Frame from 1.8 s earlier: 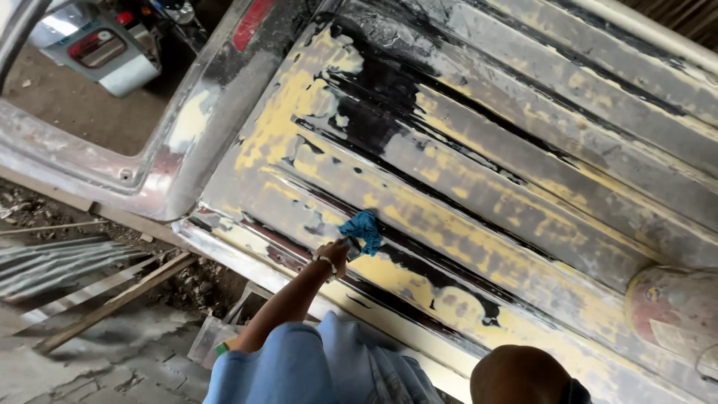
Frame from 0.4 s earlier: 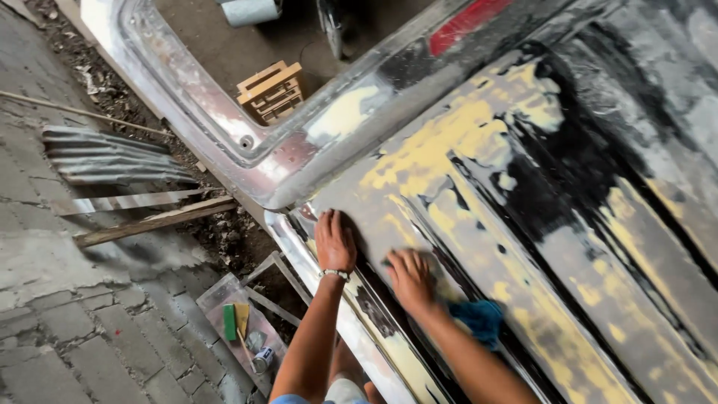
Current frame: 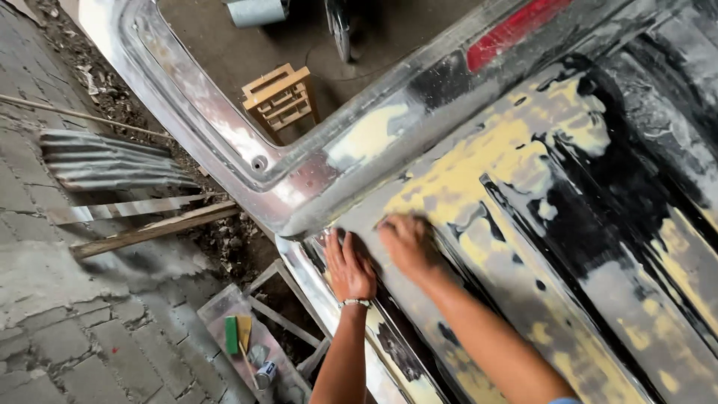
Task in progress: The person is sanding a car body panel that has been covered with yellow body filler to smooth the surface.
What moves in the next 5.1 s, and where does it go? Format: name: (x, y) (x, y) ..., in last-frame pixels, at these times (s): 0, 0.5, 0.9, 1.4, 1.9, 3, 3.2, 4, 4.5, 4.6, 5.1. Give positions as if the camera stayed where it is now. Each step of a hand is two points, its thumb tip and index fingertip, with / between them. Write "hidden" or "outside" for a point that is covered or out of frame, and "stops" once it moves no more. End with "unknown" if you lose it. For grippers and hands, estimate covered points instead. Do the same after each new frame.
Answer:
small dark sandpaper piece: (389, 226) (386, 221) (386, 254) (355, 235) (350, 247) (359, 277) (341, 255) (357, 286) (337, 253) (318, 242) (350, 264)
left hand: (358, 253)/(345, 229) (358, 255)/(345, 231) (359, 257)/(344, 232) (350, 259)/(331, 235) (331, 272)/(324, 251) (329, 273)/(314, 249) (331, 274)/(317, 250) (327, 274)/(314, 248) stops
right hand: (386, 219)/(386, 214) (380, 233)/(379, 228) (383, 256)/(378, 248) (366, 255)/(358, 248) (358, 261)/(352, 253) (352, 278)/(344, 270) (348, 275)/(340, 267) (357, 287)/(346, 280) (342, 265)/(331, 259) (333, 254)/(322, 247) (357, 274)/(345, 266)

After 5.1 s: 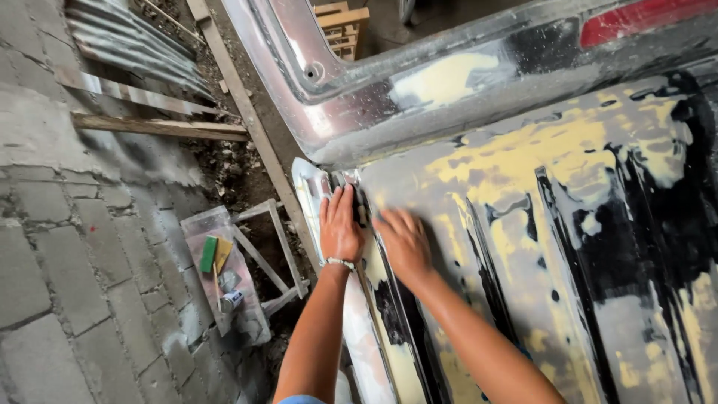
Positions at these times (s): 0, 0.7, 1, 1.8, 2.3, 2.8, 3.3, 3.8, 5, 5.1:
small dark sandpaper piece: (383, 219) (386, 208) (391, 198) (400, 254) (412, 240) (433, 283) (419, 244) (410, 238) (422, 253) (419, 237)
left hand: (350, 222)/(348, 189) (351, 224)/(349, 191) (354, 226)/(353, 193) (364, 223)/(363, 200) (387, 228)/(371, 203) (389, 226)/(373, 201) (388, 227)/(372, 203) (382, 231)/(380, 206) (383, 236)/(387, 209) (383, 235)/(388, 207)
right hand: (386, 231)/(377, 218) (390, 228)/(383, 217) (388, 219)/(383, 209) (403, 272)/(398, 262) (405, 255)/(407, 247) (419, 278)/(421, 278) (412, 260)/(414, 257) (405, 260)/(403, 254) (413, 251)/(413, 245) (411, 244)/(412, 241)

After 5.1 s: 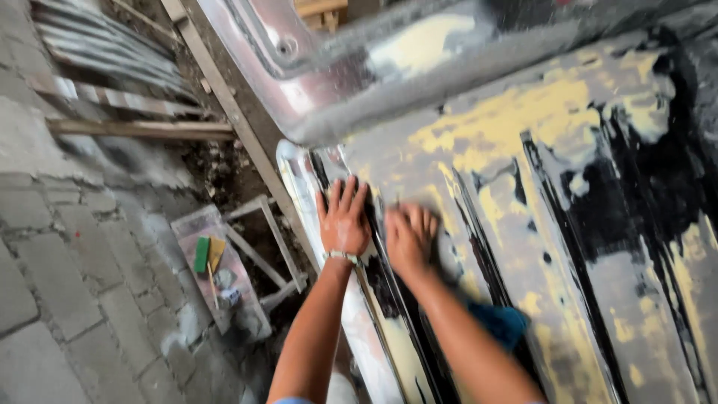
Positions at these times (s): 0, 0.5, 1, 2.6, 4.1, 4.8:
small dark sandpaper piece: (396, 209) (411, 263) (413, 258) (401, 258) (402, 248) (396, 234)
left hand: (360, 209)/(363, 181) (372, 208)/(366, 183) (379, 181)/(367, 169) (387, 177)/(377, 151) (365, 213)/(369, 189) (365, 213)/(368, 188)
right hand: (388, 216)/(389, 213) (402, 271)/(403, 264) (406, 263)/(409, 260) (391, 270)/(397, 262) (398, 261)/(400, 257) (391, 249)/(393, 247)

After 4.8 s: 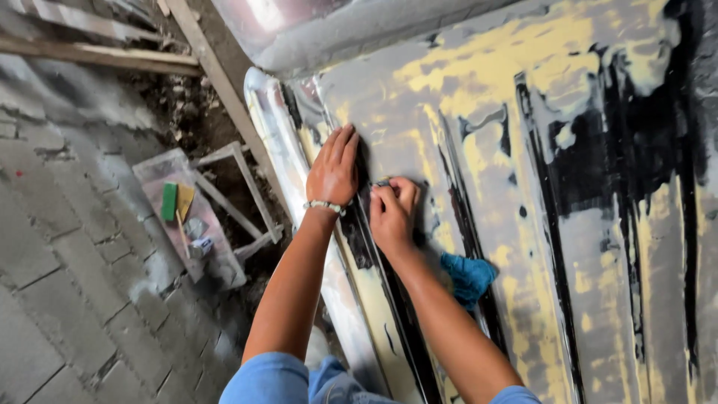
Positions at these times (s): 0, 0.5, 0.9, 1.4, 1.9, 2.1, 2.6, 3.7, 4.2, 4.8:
small dark sandpaper piece: (385, 185) (395, 208) (396, 212) (378, 155) (385, 182) (376, 153) (392, 205) (393, 228) (367, 90) (454, 21)
left hand: (352, 161)/(356, 133) (350, 158)/(354, 130) (348, 158)/(350, 127) (351, 157)/(344, 126) (348, 159)/(343, 124) (352, 159)/(345, 125) (346, 158)/(344, 123) (358, 156)/(346, 123) (354, 159)/(339, 124) (350, 162)/(340, 122)
right hand: (379, 201)/(382, 199) (385, 213)/(386, 211) (383, 208)/(385, 206) (369, 167)/(371, 164) (373, 189)/(374, 185) (369, 169)/(371, 165) (383, 215)/(384, 210) (388, 234)/(387, 221) (363, 102)/(365, 88) (433, 35)/(433, 27)

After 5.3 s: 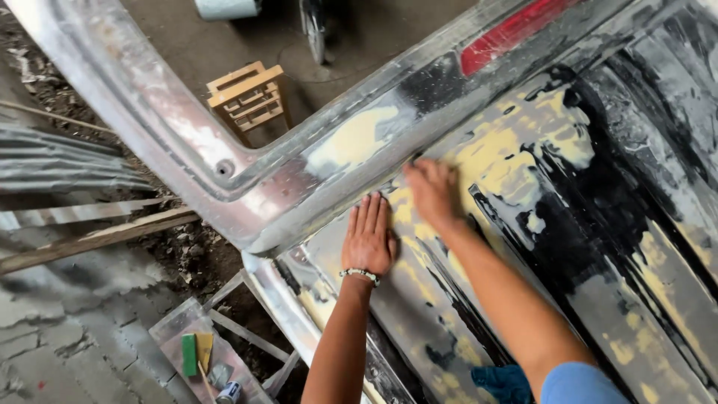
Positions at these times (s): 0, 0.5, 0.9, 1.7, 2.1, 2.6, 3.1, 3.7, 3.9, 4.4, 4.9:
blue cloth rag: (501, 383) (501, 383) (501, 383) (501, 383) (501, 383) (501, 383) (501, 383) (501, 383) (501, 383) (501, 383) (504, 362)
small dark sandpaper piece: (414, 164) (469, 120) (461, 143) (433, 181) (429, 219) (454, 193) (467, 209) (469, 227) (479, 239) (525, 284) (526, 328)
left hand: (387, 234)/(380, 200) (391, 227)/(383, 192) (391, 230)/(384, 194) (389, 229)/(381, 194) (387, 229)/(379, 194) (396, 240)/(377, 212) (401, 245)/(377, 215) (400, 243)/(375, 214) (400, 243)/(376, 215) (441, 278)/(419, 244) (507, 382)/(526, 361)
right hand: (424, 163)/(422, 156) (446, 140)/(447, 132) (445, 159)/(447, 149) (442, 188)/(444, 176) (433, 219)/(431, 208) (448, 203)/(446, 194) (458, 228)/(456, 217) (462, 240)/(462, 230) (472, 253)/(472, 242) (517, 293)/(520, 281) (518, 326)/(522, 312)

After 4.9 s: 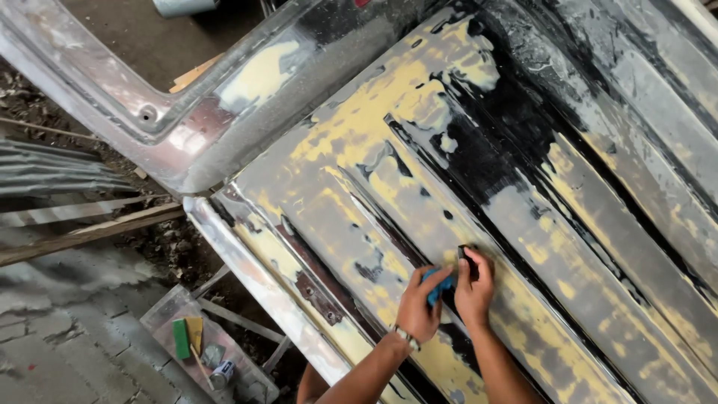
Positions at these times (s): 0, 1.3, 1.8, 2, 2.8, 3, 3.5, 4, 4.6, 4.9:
blue cloth rag: (436, 284) (361, 227) (332, 221) (330, 216) (329, 211) (327, 179) (328, 174) (341, 159) (372, 132) (375, 127)
small dark sandpaper piece: (468, 261) (415, 251) (392, 227) (369, 193) (371, 209) (384, 155) (400, 74) (376, 91) (441, 42) (461, 24)
left hand: (441, 303)/(455, 279) (364, 234)/(361, 200) (339, 230)/(327, 192) (337, 228)/(324, 191) (335, 218)/(313, 183) (332, 186)/(314, 149) (336, 181)/(316, 140) (343, 163)/(332, 121) (373, 134)/(374, 92) (375, 130)/(375, 90)
right hand: (460, 260)/(464, 248) (411, 255)/(415, 238) (386, 240)/(383, 221) (368, 214)/(364, 197) (376, 213)/(373, 193) (378, 163)/(380, 149) (384, 94)/(384, 88) (377, 93)/(376, 85) (432, 51)/(433, 48) (442, 49)/(446, 44)

